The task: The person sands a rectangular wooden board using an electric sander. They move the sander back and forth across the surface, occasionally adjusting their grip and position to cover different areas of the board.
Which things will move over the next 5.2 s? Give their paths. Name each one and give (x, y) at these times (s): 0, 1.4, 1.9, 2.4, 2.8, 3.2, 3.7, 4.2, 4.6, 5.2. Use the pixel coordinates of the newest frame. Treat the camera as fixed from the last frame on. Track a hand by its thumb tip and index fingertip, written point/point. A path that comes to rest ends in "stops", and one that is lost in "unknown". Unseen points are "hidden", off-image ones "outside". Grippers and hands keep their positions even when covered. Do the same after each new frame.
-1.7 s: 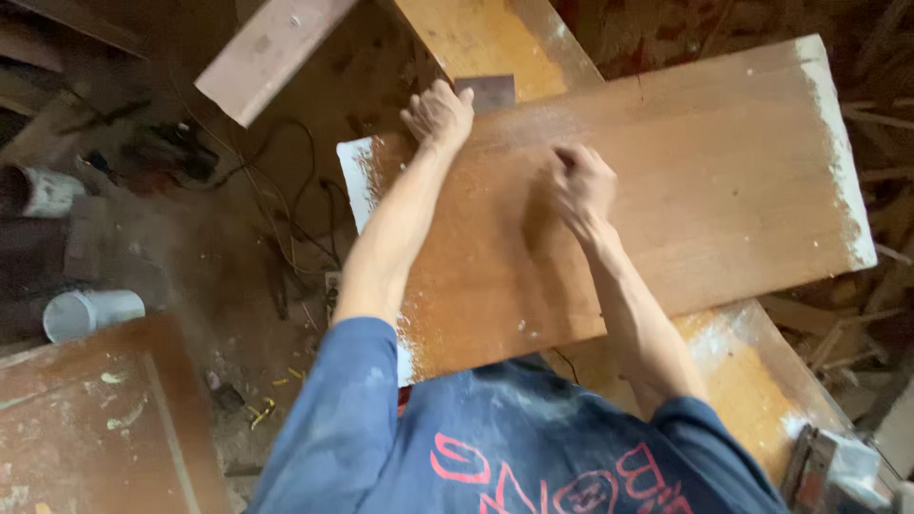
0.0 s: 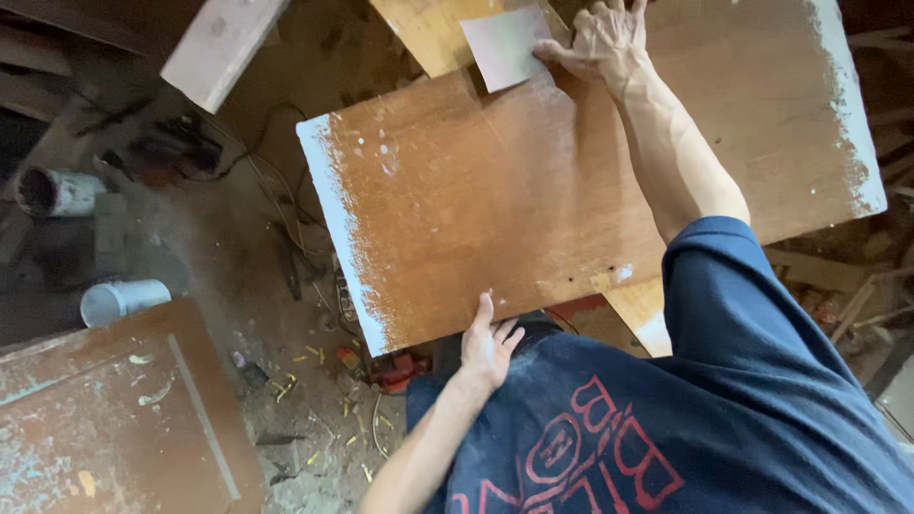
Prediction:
brown wooden board with white ends: (593, 164) outside outside outside outside outside outside outside outside outside
square sheet of sandpaper: (507, 47) outside outside outside (789, 29) (790, 156) stops
gray electric sander: (741, 224) (741, 224) (741, 224) (741, 224) (741, 224) (741, 224) (744, 220) (739, 208) (714, 183) (699, 152)
left hand: (484, 301)/(496, 299) outside outside outside outside (652, 56)/(673, 14) (650, 54)/(671, 14) (649, 49)/(668, 6) (674, 42)/outside (662, 86)/(683, 56)
right hand: (538, 51)/(589, 28) outside outside outside (734, 77)/(726, 80) (763, 202)/(769, 201) (744, 219)/(744, 224) (713, 214)/(744, 232) (702, 188)/(715, 204) (686, 155)/(718, 171)

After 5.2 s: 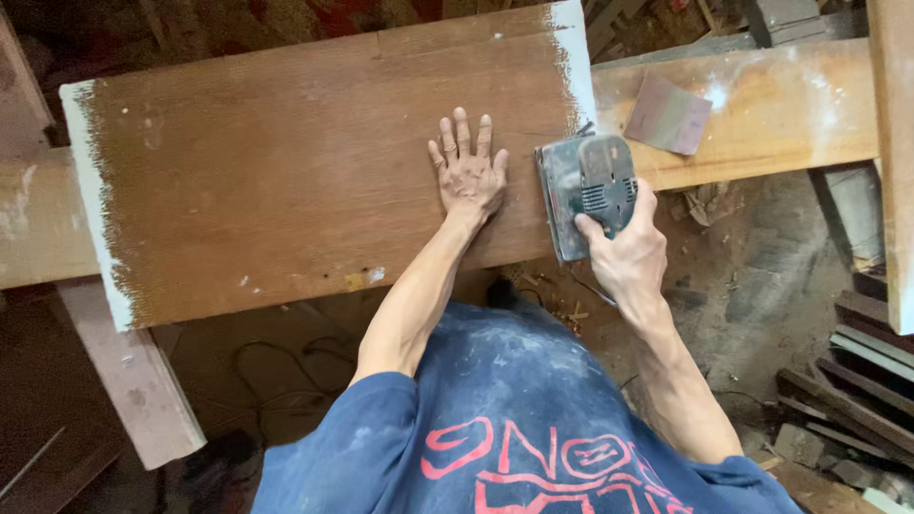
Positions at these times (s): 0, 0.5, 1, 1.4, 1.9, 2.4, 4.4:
brown wooden board with white ends: (336, 171) (335, 173) (343, 171) (363, 177) (407, 201) (414, 200) (334, 211)
gray electric sander: (590, 193) (578, 65) (573, 117) (595, 207) (598, 76) (595, 41) (575, 102)
left hand: (504, 155)/(485, 117) (500, 158)/(479, 119) (500, 159)/(478, 118) (500, 170)/(478, 131) (501, 190)/(480, 150) (490, 187)/(471, 147) (505, 184)/(482, 143)
right hand: (581, 219)/(634, 177) (582, 54)/(625, 31) (572, 141)/(620, 86) (575, 234)/(641, 197) (556, 94)/(626, 69) (562, 74)/(620, 27) (558, 82)/(588, 64)

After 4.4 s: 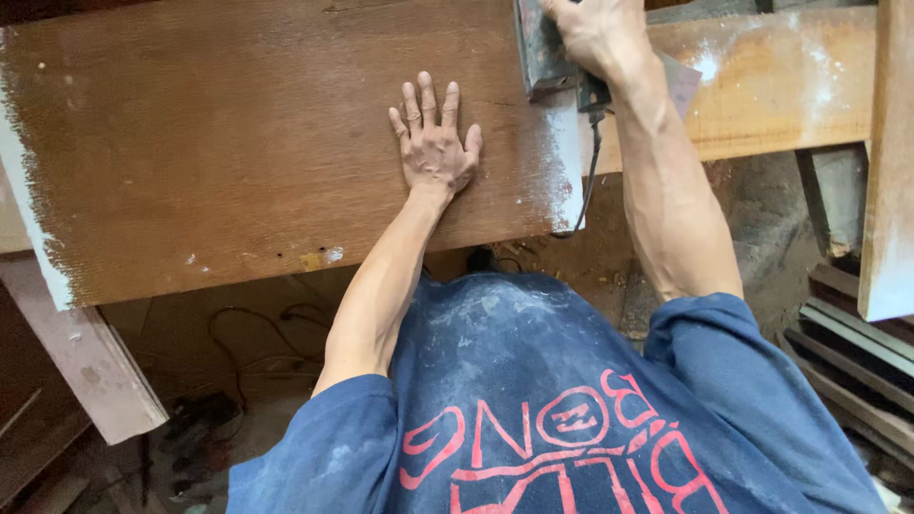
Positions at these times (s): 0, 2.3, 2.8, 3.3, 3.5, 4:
brown wooden board with white ends: (286, 143) (297, 112) (334, 107) (371, 140) (369, 140) (367, 148)
gray electric sander: (554, 36) hidden (558, 15) (567, 116) (573, 159) (584, 98)
left hand: (474, 129)/(453, 81) (473, 126)/(450, 77) (470, 121)/(446, 75) (451, 125)/(434, 84) (444, 125)/(425, 84) (437, 128)/(414, 82)

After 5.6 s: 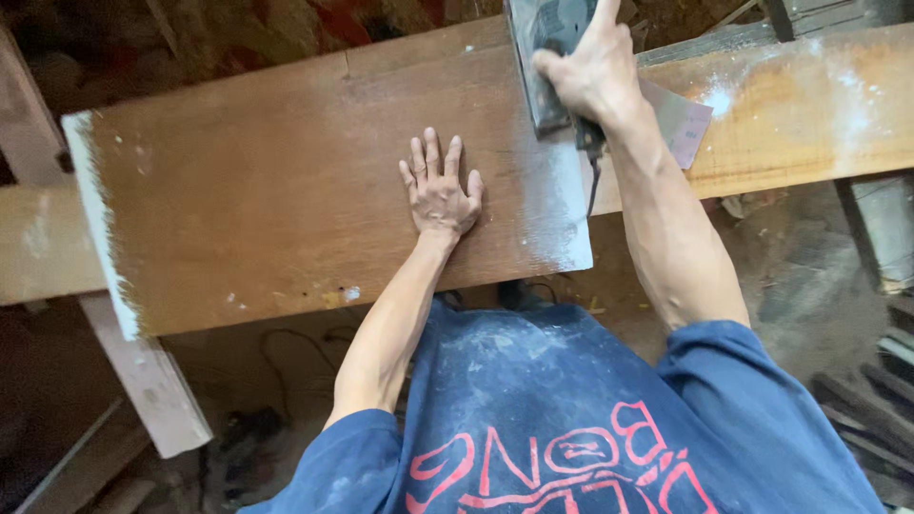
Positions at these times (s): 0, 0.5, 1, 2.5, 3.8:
brown wooden board with white ends: (336, 178) (320, 186) (324, 201) (315, 200) (340, 224)
gray electric sander: (554, 54) (550, 47) (563, 119) (588, 109) (577, 176)
left hand: (476, 177)/(456, 140) (484, 179)/(464, 139) (489, 182)/(470, 145) (489, 184)/(467, 146) (493, 196)/(473, 158)
right hand: (538, 56)/(601, 0) (535, 22)/(553, 32) (558, 126)/(607, 73) (572, 119)/(633, 68) (569, 146)/(570, 159)

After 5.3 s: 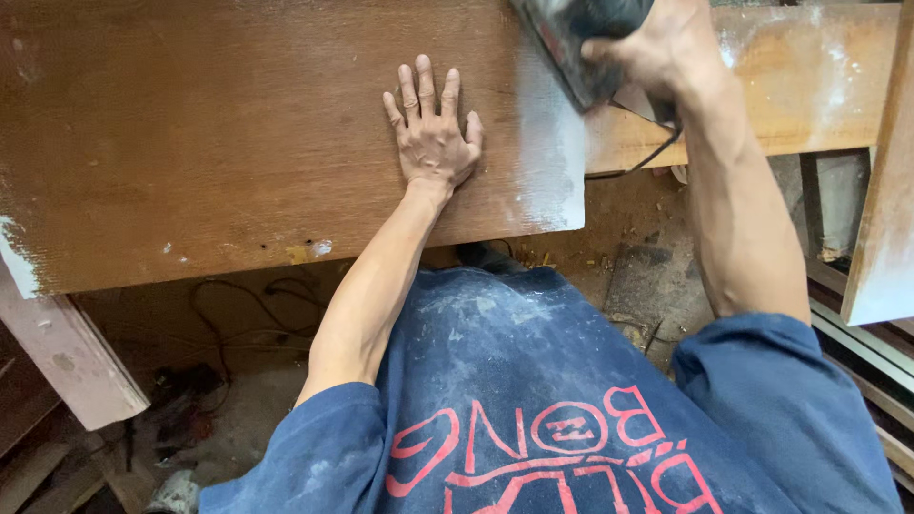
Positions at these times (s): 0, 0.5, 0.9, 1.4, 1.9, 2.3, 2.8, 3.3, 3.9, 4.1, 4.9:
brown wooden board with white ends: (278, 121) (279, 113) (277, 114) (288, 110) (320, 104) (318, 128) (296, 131) (295, 125) (301, 116) (304, 116) (269, 116)
gray electric sander: (588, 36) (576, 53) (566, 68) (554, 87) (581, 169) (579, 101) (575, 189) (567, 165) (574, 154) (559, 174) outside
left hand: (470, 117)/(453, 68) (470, 117)/(452, 70) (469, 118)/(452, 70) (465, 115)/(447, 69) (456, 124)/(436, 80) (433, 127)/(414, 80) (414, 122)/(390, 80) (411, 123)/(386, 79) (418, 129)/(399, 84) (424, 128)/(405, 84) (440, 138)/(422, 90)

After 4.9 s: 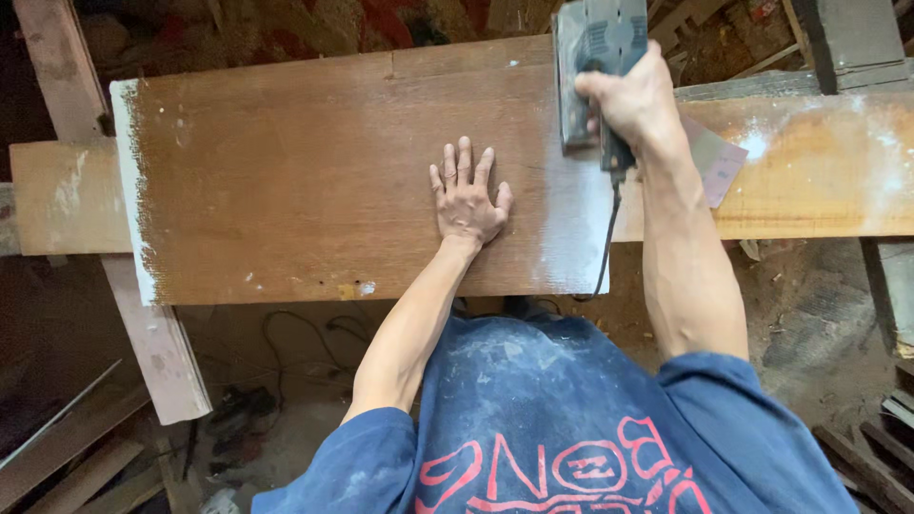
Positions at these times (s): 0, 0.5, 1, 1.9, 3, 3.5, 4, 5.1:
brown wooden board with white ends: (364, 174) (367, 171) (391, 195) (391, 195) (391, 195) (391, 195) (352, 197) (348, 185)
gray electric sander: (600, 69) (611, 83) (594, 215) (589, 206) (592, 249) (581, 144) (567, 133) (581, 69)
left hand: (504, 189)/(489, 149) (507, 183)/(490, 147) (518, 189)/(497, 153) (586, 152)/(564, 101) (589, 209)/(566, 182) (528, 123)/(529, 102) (501, 194)/(477, 163) (485, 186)/(469, 164)
right hand: (579, 77)/(595, 73) (591, 80)/(624, 61) (561, 254)/(628, 207) (541, 267)/(596, 213) (578, 308)/(614, 239) (578, 165)/(618, 103) (553, 141)/(570, 104) (577, 56)/(613, 36)

